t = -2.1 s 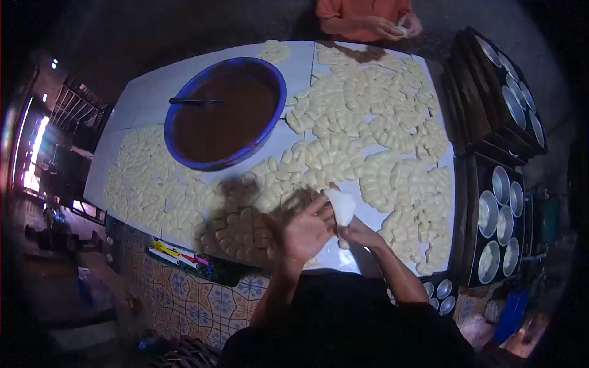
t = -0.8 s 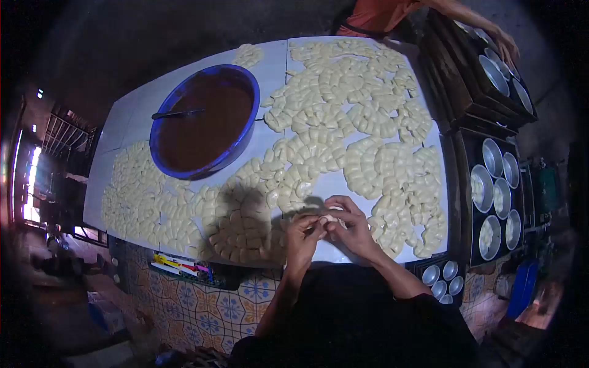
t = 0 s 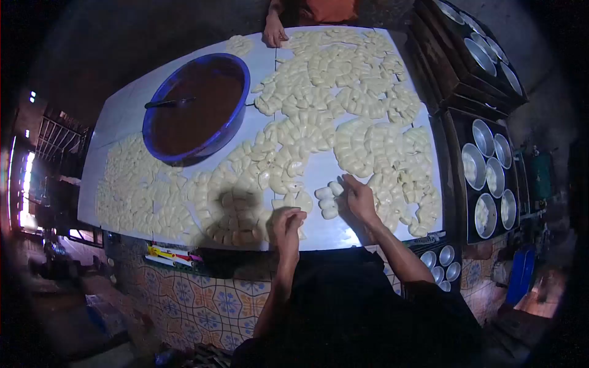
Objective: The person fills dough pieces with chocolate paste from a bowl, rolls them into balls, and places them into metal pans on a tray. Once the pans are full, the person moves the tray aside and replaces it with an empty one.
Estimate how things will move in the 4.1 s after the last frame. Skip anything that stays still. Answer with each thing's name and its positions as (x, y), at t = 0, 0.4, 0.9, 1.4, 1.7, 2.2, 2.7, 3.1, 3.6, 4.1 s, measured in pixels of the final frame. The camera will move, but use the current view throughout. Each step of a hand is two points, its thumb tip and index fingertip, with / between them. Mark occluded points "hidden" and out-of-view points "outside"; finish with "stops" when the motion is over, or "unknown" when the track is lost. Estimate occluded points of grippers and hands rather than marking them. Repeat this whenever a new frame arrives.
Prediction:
dough piece: (303, 201) (303, 201) (330, 185) (314, 196) (285, 129) (227, 108) (297, 178) (317, 203) (324, 203) hidden
left hand: (300, 218)/(298, 211) (297, 225)/(288, 206) (314, 217)/(303, 200) (296, 204)/(305, 187) (233, 136)/(270, 119) (215, 97)/(228, 106) (301, 190)/(295, 172) (310, 195)/(313, 197) (309, 217)/(296, 198) (243, 229)/(245, 223)
right hand: (348, 191)/(341, 177) (319, 205)/(313, 193) (338, 193)/(333, 179) (305, 206)/(293, 180) (320, 164)/(304, 143) (313, 162)/(309, 148) (313, 190)/(306, 179) (318, 203)/(313, 193) (330, 212)/(313, 173) (322, 212)/(291, 200)

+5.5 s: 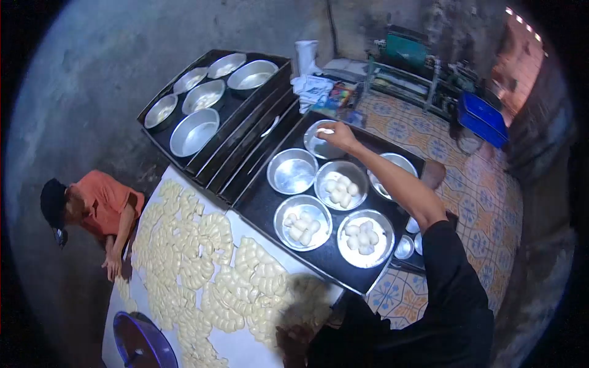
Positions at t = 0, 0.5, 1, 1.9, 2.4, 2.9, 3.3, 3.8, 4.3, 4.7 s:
dough piece: hidden hidden (245, 357) (158, 360) (206, 364) outside outside hidden hidden hidden
left hand: (272, 330)/(291, 330) (251, 322)/(268, 298) (240, 364)/(232, 360) (137, 351)/(154, 355) outside/(191, 367) outside outside outside outside outside
right hand: (316, 136)/(319, 128) (297, 261)/(284, 247) (236, 363)/(225, 358) outside/(191, 361) (198, 363)/(198, 365) outside outside outside outside outside

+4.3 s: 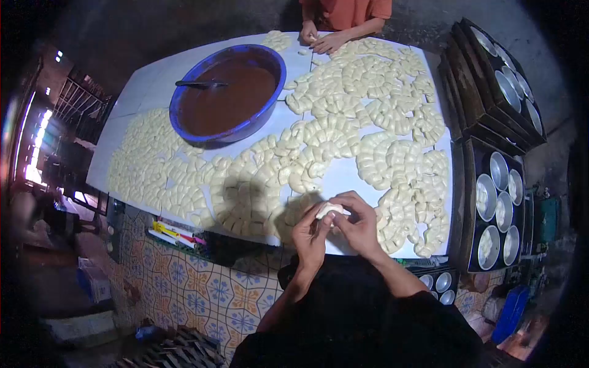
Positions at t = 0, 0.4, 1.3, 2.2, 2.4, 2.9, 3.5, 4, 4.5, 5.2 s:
dough piece: (331, 212) (330, 193) (314, 168) (343, 241) (339, 226) hidden hidden (335, 222) stops
dough piece: hidden hidden hidden hidden (306, 201) (306, 201) (336, 199) (330, 161) (256, 110) (328, 191)
left hand: (328, 217)/(325, 205) (305, 192)/(322, 184) (282, 152)/(306, 156) (338, 238)/(330, 218) (319, 247)/(310, 226) (291, 231)/(284, 212) (336, 210)/(331, 191) (288, 168)/(320, 158) (246, 88)/(258, 109) (323, 199)/(321, 186)
right hand: (331, 216)/(329, 204) (324, 202)/(317, 174) (325, 171)/(319, 171) (339, 233)/(332, 219) (342, 231)/(330, 220) (327, 215)/(319, 203) (337, 208)/(340, 197) (325, 176)/(315, 155) (331, 165)/(335, 138) (335, 195)/(332, 184)

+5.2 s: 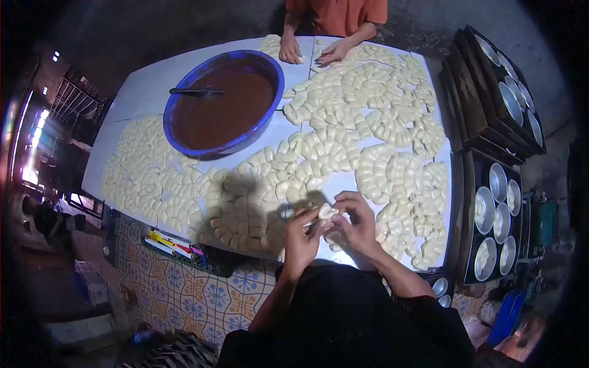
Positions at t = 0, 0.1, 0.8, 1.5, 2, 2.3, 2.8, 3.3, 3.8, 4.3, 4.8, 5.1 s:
dough piece: (328, 213) (329, 222) (328, 227) hidden hidden hidden (328, 230) stops
dough piece: hidden hidden (292, 228) (288, 219) (327, 227) (329, 218) (248, 125) (309, 188) (339, 236) (347, 227) (338, 228) hidden
dough piece: hidden hidden hidden hidden hidden hidden hidden hidden hidden (304, 252) (289, 241) (329, 228)
left hand: (322, 220)/(320, 207) (327, 228)/(329, 222) (298, 258)/(295, 248) (320, 258)/(306, 238) (322, 231)/(320, 219) (301, 212)/(322, 202) (245, 98)/(250, 123) (298, 192)/(298, 183) (329, 229)/(331, 230) (308, 252)/(303, 243) (298, 249)/(285, 230) (305, 246)/(293, 222)
right hand: (335, 217)/(332, 206) (336, 226)/(333, 214) (330, 235)/(320, 224) (291, 222)/(285, 215) (327, 226)/(327, 219) (321, 226)/(313, 199) (321, 183)/(326, 152) (320, 195)/(316, 192) (336, 236)/(333, 228) (348, 234)/(347, 220) (295, 238)/(295, 231) (325, 232)/(325, 216)

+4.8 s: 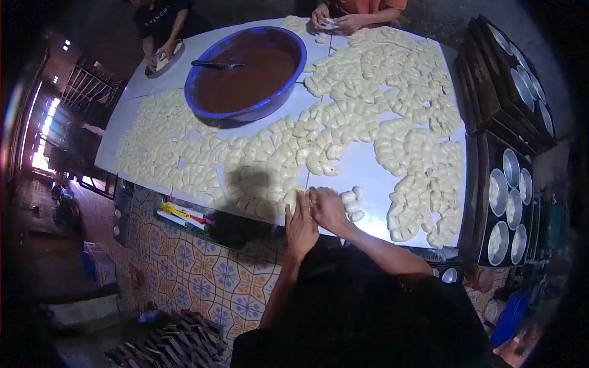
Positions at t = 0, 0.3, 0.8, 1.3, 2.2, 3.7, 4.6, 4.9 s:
dough piece: (308, 204) (353, 179) (338, 170) (270, 93) (340, 180) (365, 205) hidden hidden
dough piece: hidden hidden hidden (319, 187) hidden (318, 219) (347, 158) (283, 70)
left hand: (317, 214)/(305, 193) (326, 205)/(314, 181) (306, 173)/(333, 160) (264, 64)/(272, 89) (337, 190)/(337, 176) (315, 227)/(314, 205) (316, 160)/(337, 152) (244, 67)/(281, 68)
right hand: (314, 202)/(314, 195) (350, 184)/(350, 168) (325, 180)/(323, 147) (333, 148)/(333, 125) (351, 193)/(347, 177) (324, 227)/(323, 216) (335, 173)/(332, 140) (354, 138)/(347, 113)

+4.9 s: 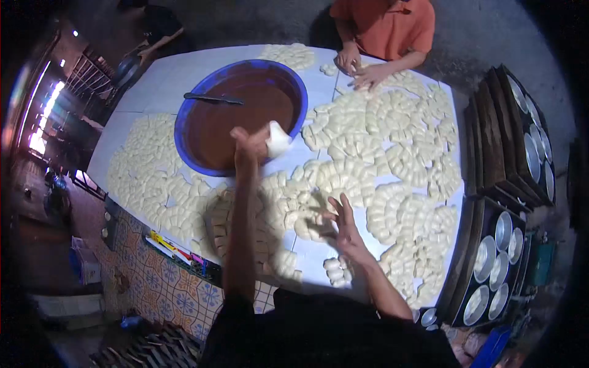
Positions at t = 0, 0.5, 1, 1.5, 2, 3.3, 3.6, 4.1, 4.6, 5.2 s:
dough piece: (277, 139) (295, 175) (321, 249) (328, 287) hidden hidden hidden hidden hidden hidden
bunch of dough balls: (338, 270) (338, 270) (337, 271) (337, 272) (336, 274) (503, 228) (504, 237) (504, 237) hidden hidden
black baking tray with six metal pans: (531, 133) (531, 133) (531, 133) (531, 133) (531, 133) (531, 133) (531, 133) (531, 144) (532, 231) (502, 287)
left hand: (233, 132)/(276, 129) (259, 148)/(285, 158) (319, 256)/(320, 241) (325, 281)/(323, 273) (296, 282)/(289, 271) (433, 297)/(430, 295) (423, 286)/(422, 284) (429, 297)/(432, 296) (492, 294)/(491, 272) (484, 311)/(485, 288)
right hand: (343, 242)/(342, 195) (332, 217)/(330, 199) (329, 262)/(326, 249) (332, 277)/(328, 267) (330, 284)/(304, 268) (503, 226)/(504, 219) (531, 218)/(528, 211) (542, 183)/(540, 180) (524, 290)/(524, 292) (486, 332)/(486, 330)

